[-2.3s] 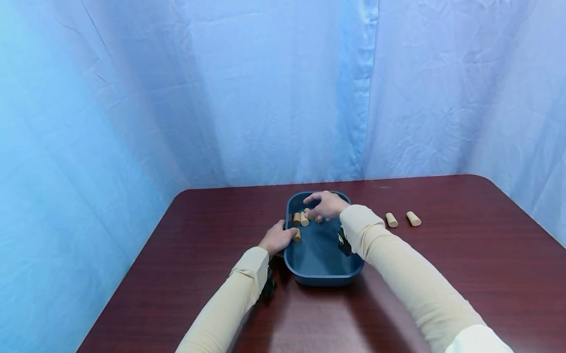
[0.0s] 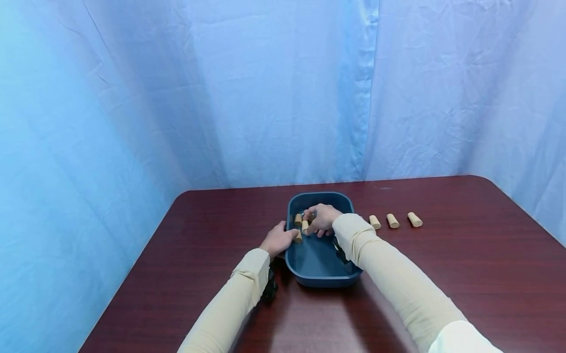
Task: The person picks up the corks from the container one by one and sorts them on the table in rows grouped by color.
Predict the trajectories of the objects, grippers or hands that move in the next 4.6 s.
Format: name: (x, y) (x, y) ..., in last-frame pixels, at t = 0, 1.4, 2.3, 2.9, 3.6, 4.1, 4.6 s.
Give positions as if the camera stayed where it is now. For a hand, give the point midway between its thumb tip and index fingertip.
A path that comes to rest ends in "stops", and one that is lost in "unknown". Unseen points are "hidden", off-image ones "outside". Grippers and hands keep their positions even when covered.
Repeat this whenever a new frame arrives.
light beige cork: (305, 227) (309, 216) (330, 204) (355, 202) (382, 204) (405, 205) (421, 209)
right hand: (308, 226) (311, 215) (332, 203) (357, 201) (384, 203) (408, 205) (424, 208)

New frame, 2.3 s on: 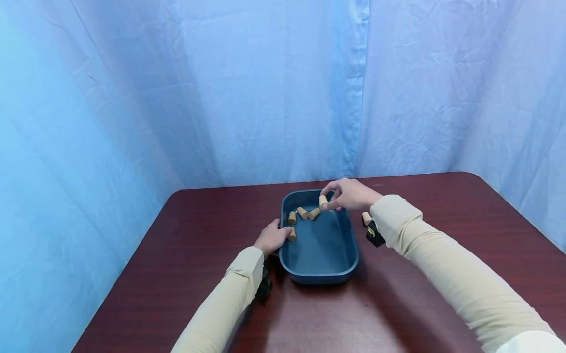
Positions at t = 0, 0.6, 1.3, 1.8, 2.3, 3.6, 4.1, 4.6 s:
light beige cork: (323, 202) (348, 200) (375, 201) (397, 202) (412, 206) hidden hidden (425, 216)
right hand: (326, 201) (350, 199) (377, 200) (400, 201) (416, 205) unknown

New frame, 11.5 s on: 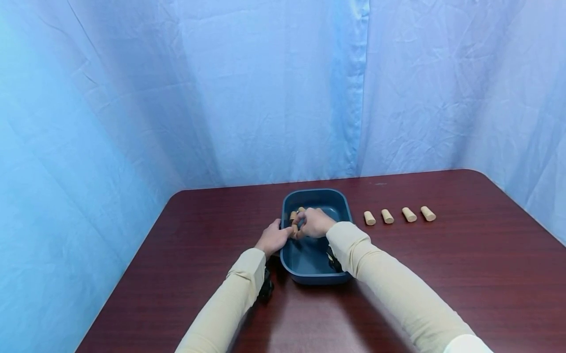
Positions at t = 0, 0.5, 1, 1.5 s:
brown cork: (294, 230) (297, 222) (301, 210) hidden
right hand: (299, 229) (301, 221) (305, 210) unknown

